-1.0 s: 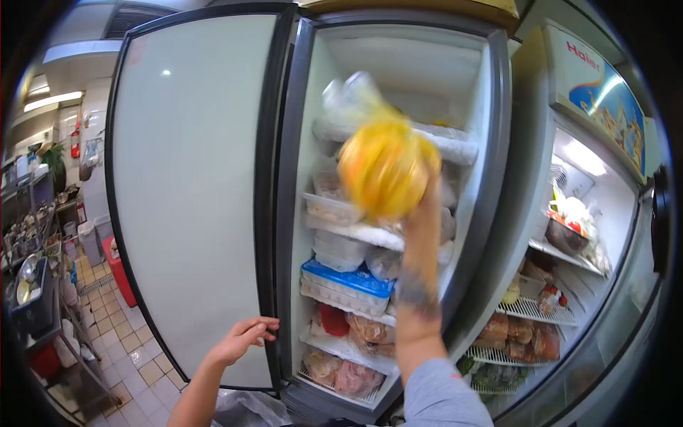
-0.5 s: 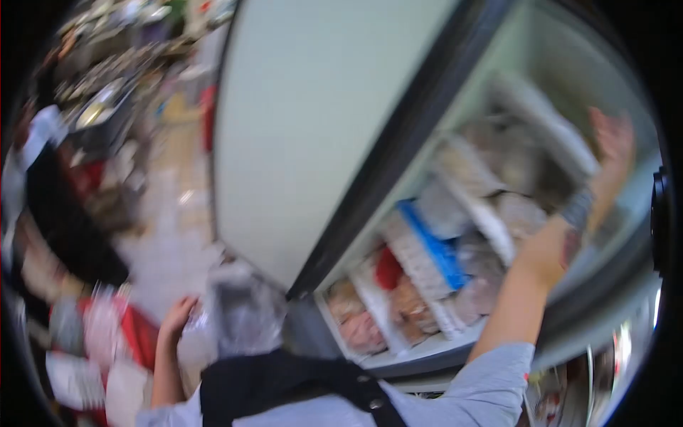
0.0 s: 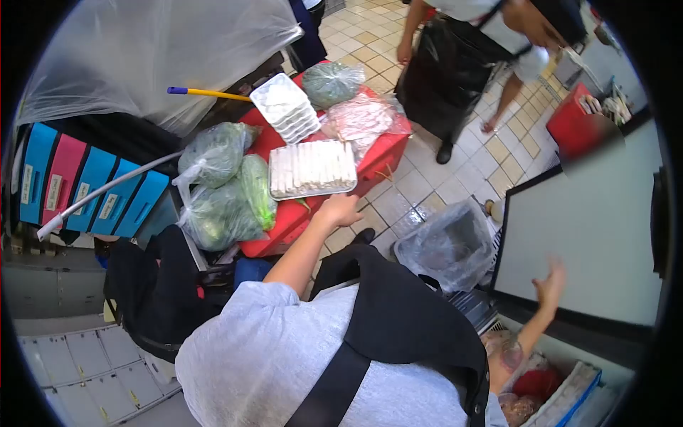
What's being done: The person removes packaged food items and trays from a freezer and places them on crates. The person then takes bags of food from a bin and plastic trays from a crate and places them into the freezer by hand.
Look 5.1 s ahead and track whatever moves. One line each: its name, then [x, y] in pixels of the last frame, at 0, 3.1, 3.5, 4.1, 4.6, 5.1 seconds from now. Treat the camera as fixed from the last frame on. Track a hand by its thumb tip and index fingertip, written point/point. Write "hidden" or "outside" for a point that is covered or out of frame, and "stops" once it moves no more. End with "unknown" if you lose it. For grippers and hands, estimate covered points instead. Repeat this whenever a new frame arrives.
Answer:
stack of white plastic food trays: [282, 102] [275, 77] [276, 85] [278, 80] [275, 70] [512, 117]
right hand: [548, 270]/[560, 256] [308, 93]/[303, 96] [298, 96]/[295, 102] [297, 83]/[302, 99] [287, 82]/[295, 85] [497, 204]/[520, 188]

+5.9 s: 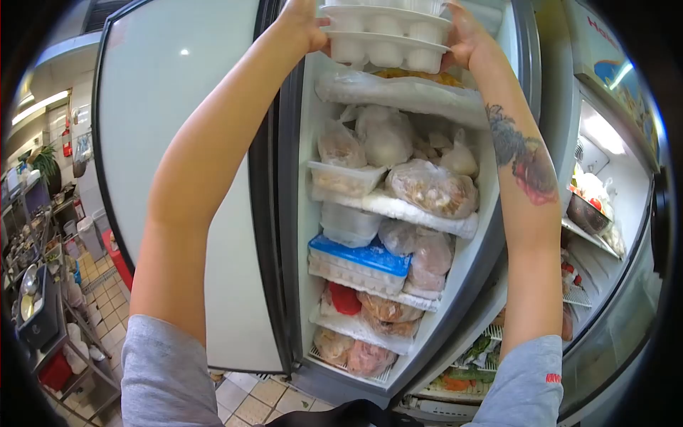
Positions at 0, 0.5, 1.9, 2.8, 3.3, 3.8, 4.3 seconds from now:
stack of white plastic food trays: [386, 35] [361, 58] hidden hidden hidden hidden [362, 54]
left hand: outside [355, 32]/[332, 26] unknown
right hand: outside/[419, 11] [394, 31]/[394, 45] unknown

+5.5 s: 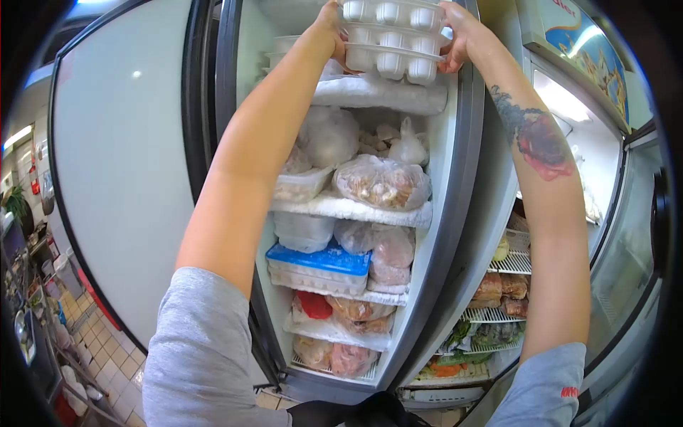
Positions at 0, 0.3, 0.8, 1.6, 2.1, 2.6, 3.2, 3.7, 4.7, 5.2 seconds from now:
stack of white plastic food trays: [392, 41] [385, 54] [384, 69] hidden hidden hidden hidden hidden [379, 58] [379, 58]
white plastic food tray: hidden hidden hidden [298, 222] [300, 224] [303, 232] [300, 236] [304, 258] [353, 6] [363, 32]
white plastic bag: [303, 232] [303, 232] [303, 232] [302, 232] [305, 238] [304, 254] [296, 262] [290, 224] [274, 230] [298, 241]
left hand: [345, 4]/[359, 31] [344, 19]/[358, 43] [360, 63]/[341, 32] [283, 231]/[276, 228] [293, 228]/[278, 223] [274, 250]/[269, 241] [269, 242]/[265, 230] [298, 262]/[278, 238] [288, 139]/[278, 119] [275, 258]/[282, 235]
right hand: outside/[421, 17] [409, 18]/[410, 38] [392, 23]/[383, 36] [312, 238]/[325, 220] [321, 227]/[320, 225] [338, 233]/[339, 231] [330, 243]/[330, 239] [345, 255]/[346, 254] [372, 6]/outside [380, 28]/[380, 11]

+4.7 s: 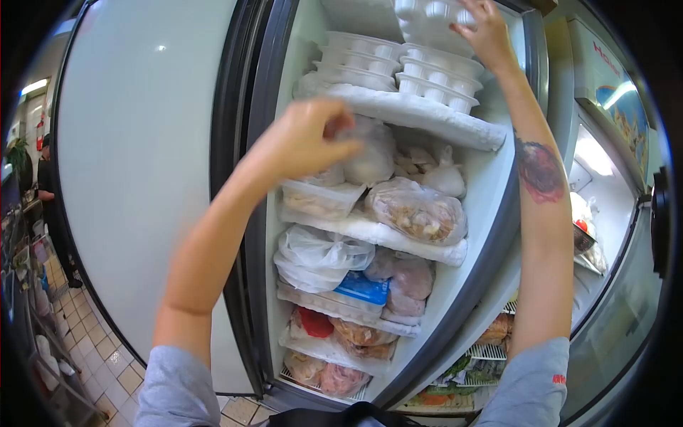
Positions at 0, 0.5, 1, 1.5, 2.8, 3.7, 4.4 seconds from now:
white plastic food tray: [435, 19] [430, 51] hidden hidden hidden [444, 50] [444, 50]
white plastic food tray: hidden hidden hidden [326, 271] [328, 249] outside [352, 32]
white plastic bag: [320, 258] [324, 262] [305, 264] [318, 263] [326, 287] [311, 262] [308, 267]
left hand: [357, 152]/[346, 124] [294, 276]/[305, 253] [273, 256]/[271, 253] [304, 255]/[300, 239] [327, 273]/[281, 243] [306, 289]/[301, 261] [306, 304]/[305, 286]
right hand: [456, 26]/[462, 2] [452, 50]/[457, 33] [333, 259]/[333, 252] [337, 292]/[343, 290] [372, 244]/[372, 247] outside [364, 26]/[372, 8]

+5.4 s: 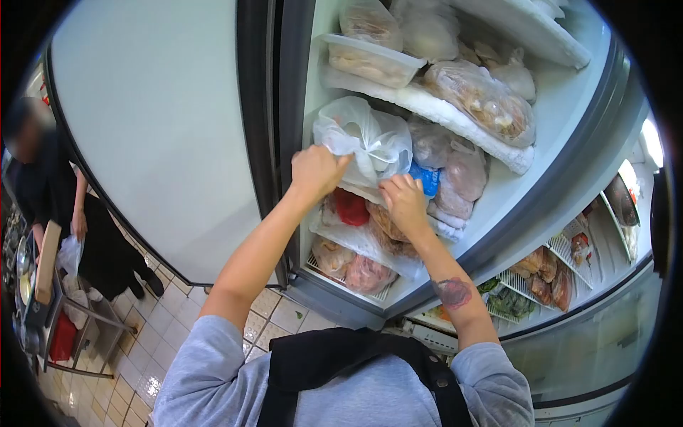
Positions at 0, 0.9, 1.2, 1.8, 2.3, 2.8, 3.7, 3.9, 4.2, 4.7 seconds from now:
white plastic food tray: [368, 165] [352, 153] [375, 156] [399, 220] [514, 5] hidden hidden hidden hidden hidden
white plastic bag: [364, 139] [358, 126] [372, 128] [372, 157] [314, 231] [223, 314] [198, 335] [202, 337] [217, 386] outside
left hand: [350, 157]/[331, 158] [325, 115]/[318, 136] [332, 130]/[358, 148] [333, 174]/[353, 170] [277, 226]/[280, 223] [217, 306]/[219, 307] [202, 348]/[201, 348] [210, 359]/[203, 356] [213, 402]/[206, 393] outside
right hand: [385, 190]/[386, 185] [371, 156]/[377, 152] [415, 165]/[417, 163] [445, 224]/[459, 204] [578, 66]/[604, 61] unknown

